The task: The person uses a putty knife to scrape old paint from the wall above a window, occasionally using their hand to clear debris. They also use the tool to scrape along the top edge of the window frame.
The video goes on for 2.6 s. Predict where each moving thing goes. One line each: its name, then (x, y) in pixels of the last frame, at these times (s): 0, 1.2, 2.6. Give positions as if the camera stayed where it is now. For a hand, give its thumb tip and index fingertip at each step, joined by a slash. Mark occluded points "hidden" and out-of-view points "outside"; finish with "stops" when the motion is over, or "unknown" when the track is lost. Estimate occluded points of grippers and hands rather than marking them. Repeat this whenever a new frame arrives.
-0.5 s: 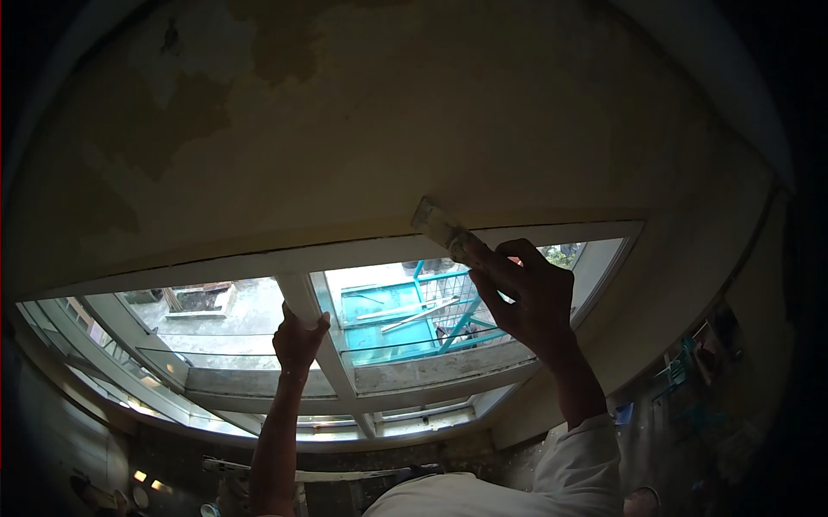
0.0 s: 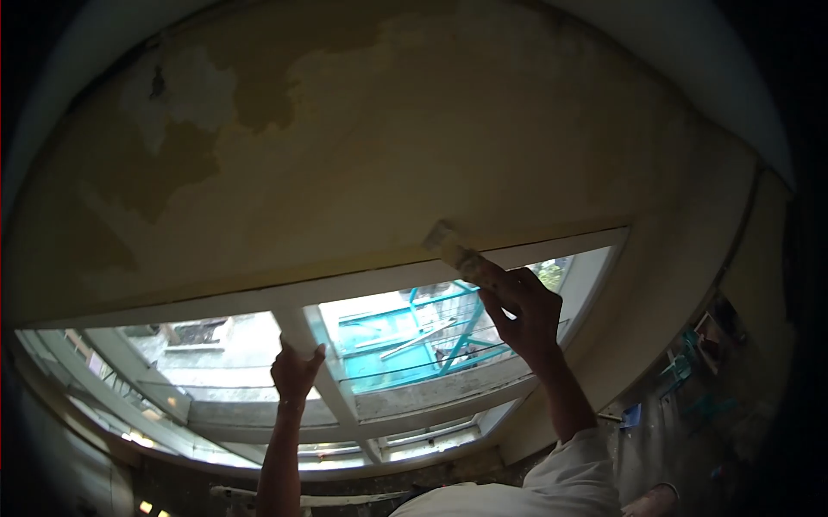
putty knife: (459, 256) (584, 249) (428, 291)
left hand: (323, 349)/(290, 333) (321, 347)/(296, 334) (332, 370)/(289, 360)
right hand: (484, 292)/(485, 266) (583, 275)/(587, 258) (417, 341)/(405, 323)

